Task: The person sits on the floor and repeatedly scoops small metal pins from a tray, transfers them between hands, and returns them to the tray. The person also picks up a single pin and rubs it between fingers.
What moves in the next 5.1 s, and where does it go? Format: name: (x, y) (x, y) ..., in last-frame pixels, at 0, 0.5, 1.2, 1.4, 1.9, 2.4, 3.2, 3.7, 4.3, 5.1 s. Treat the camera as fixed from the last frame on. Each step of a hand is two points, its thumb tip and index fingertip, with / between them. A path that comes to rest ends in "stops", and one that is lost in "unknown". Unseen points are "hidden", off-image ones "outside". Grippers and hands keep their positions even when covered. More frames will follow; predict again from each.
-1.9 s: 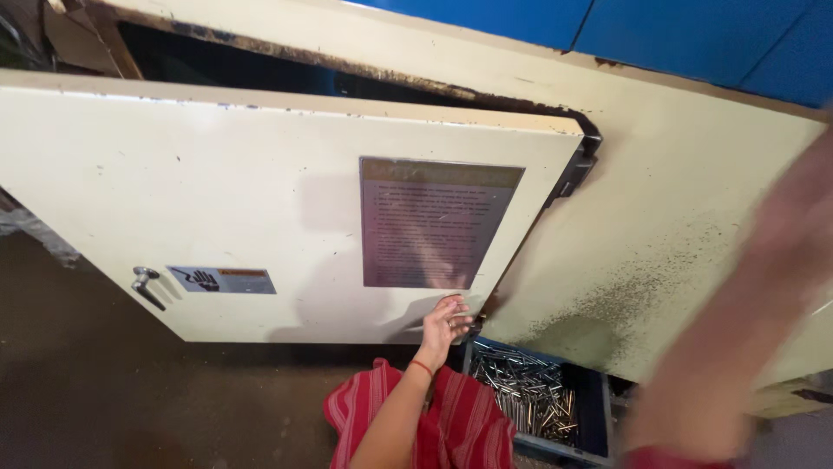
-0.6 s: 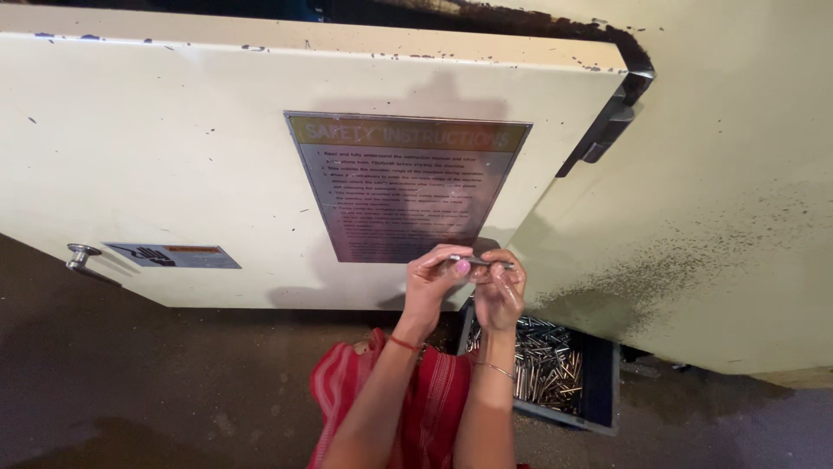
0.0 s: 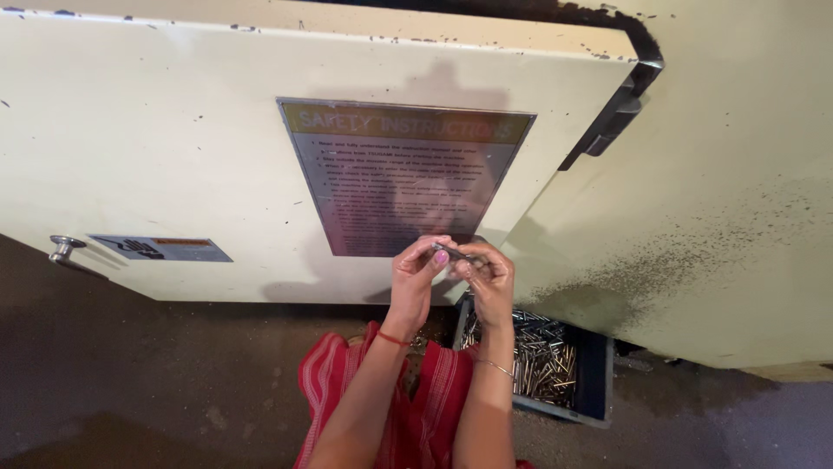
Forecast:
small metal pin: (459, 254) (474, 257) (479, 261) (474, 252) (460, 253) (455, 259) (465, 264) (466, 264) (463, 267) (466, 259)
right hand: (459, 263)/(460, 249) (496, 271)/(490, 255) (491, 273)/(486, 257) (481, 256)/(475, 250) (453, 258)/(459, 245) (452, 262)/(457, 253) (449, 268)/(461, 251) (450, 269)/(463, 253) (448, 269)/(459, 256) (461, 260)/(469, 251)

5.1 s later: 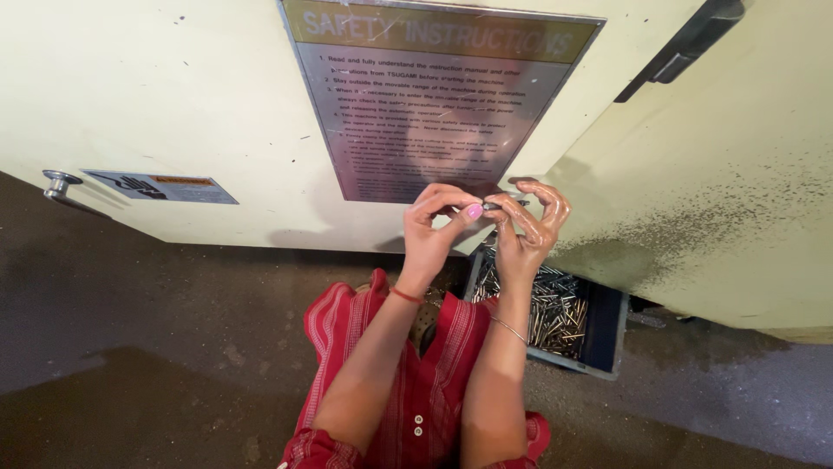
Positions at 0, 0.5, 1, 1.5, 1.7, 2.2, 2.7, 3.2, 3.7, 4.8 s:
small metal pin: (489, 207) (482, 204) (488, 206) (488, 205) (488, 205) (529, 224) (537, 256) (536, 256) (554, 281) (534, 245)
left hand: (475, 210)/(473, 202) (472, 207)/(471, 201) (479, 215)/(478, 202) (480, 211)/(477, 195) (478, 209)/(477, 192) (496, 233)/(497, 212) (522, 267)/(516, 242) (524, 267)/(519, 243) (547, 285)/(531, 259) (507, 241)/(492, 225)
right hand: (483, 209)/(493, 199) (483, 206)/(485, 205) (487, 209)/(488, 209) (488, 209)/(490, 211) (488, 209)/(487, 209) (544, 233)/(538, 222) (541, 280)/(557, 253) (537, 272)/(555, 251) (534, 287)/(545, 264) (543, 269)/(559, 256)

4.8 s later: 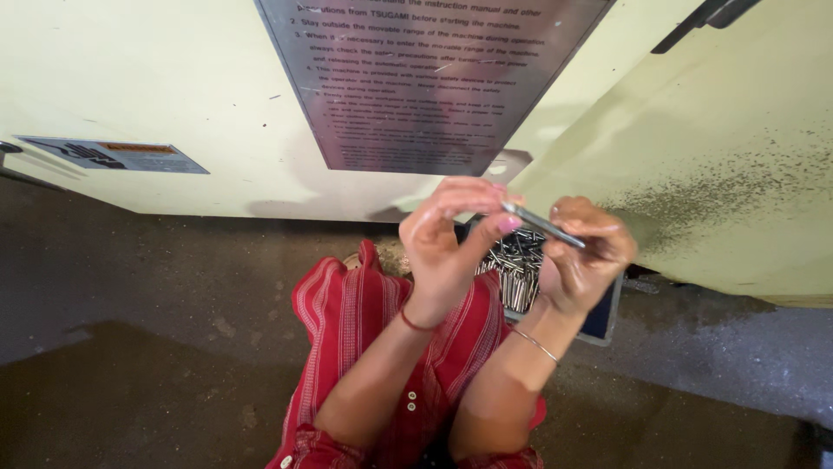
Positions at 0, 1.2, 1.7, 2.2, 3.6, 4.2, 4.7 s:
small metal pin: (543, 224) (462, 184) (465, 172) (485, 179) hidden (512, 193) (509, 204)
left hand: (513, 221)/(497, 202) (480, 189)/(480, 173) (475, 185)/(474, 168) (480, 188)/(482, 168) (492, 209)/(494, 187) (500, 221)/(496, 176) (502, 234)/(508, 173)
right hand: (552, 250)/(569, 234) (503, 172)/(492, 164) (465, 196)/(462, 171) (512, 182)/(518, 166) (562, 170)/(545, 202) (517, 173)/(511, 203) (504, 184)/(507, 213)

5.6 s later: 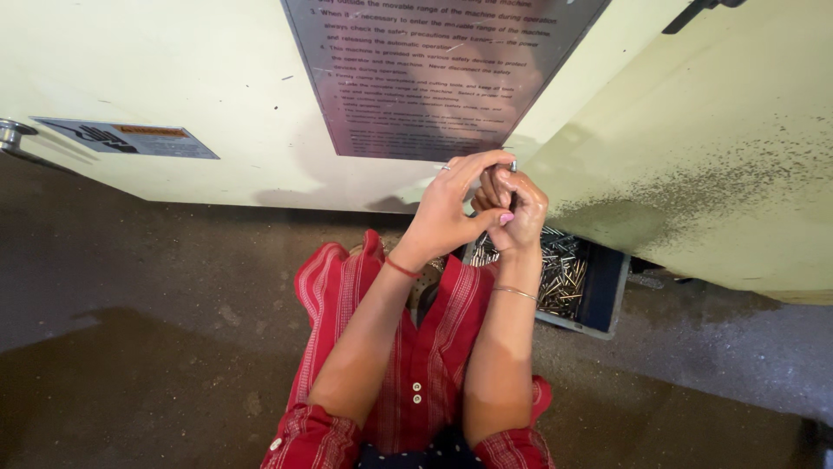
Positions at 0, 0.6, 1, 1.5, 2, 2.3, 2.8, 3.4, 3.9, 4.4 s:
left hand: (508, 218)/(506, 157) (503, 237)/(508, 156) (504, 236)/(508, 155) (507, 238)/(511, 155) (510, 239)/(512, 156) (510, 240)/(512, 156) (510, 240)/(512, 156) (508, 239)/(512, 155) (509, 240)/(512, 155) (510, 230)/(496, 181)
right hand: (508, 171)/(511, 199) (510, 168)/(511, 197) (511, 166)/(510, 196) (513, 167)/(510, 195) (515, 168)/(511, 196) (515, 167)/(511, 196) (514, 168)/(511, 196) (514, 167)/(510, 195) (512, 167)/(510, 194) (531, 163)/(525, 192)

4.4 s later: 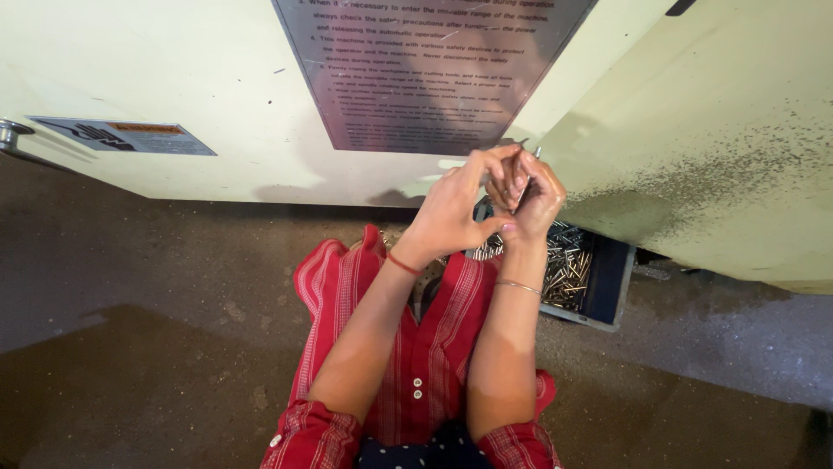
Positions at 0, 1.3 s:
left hand: (511, 223)/(496, 173) (300, 382)/(309, 357)

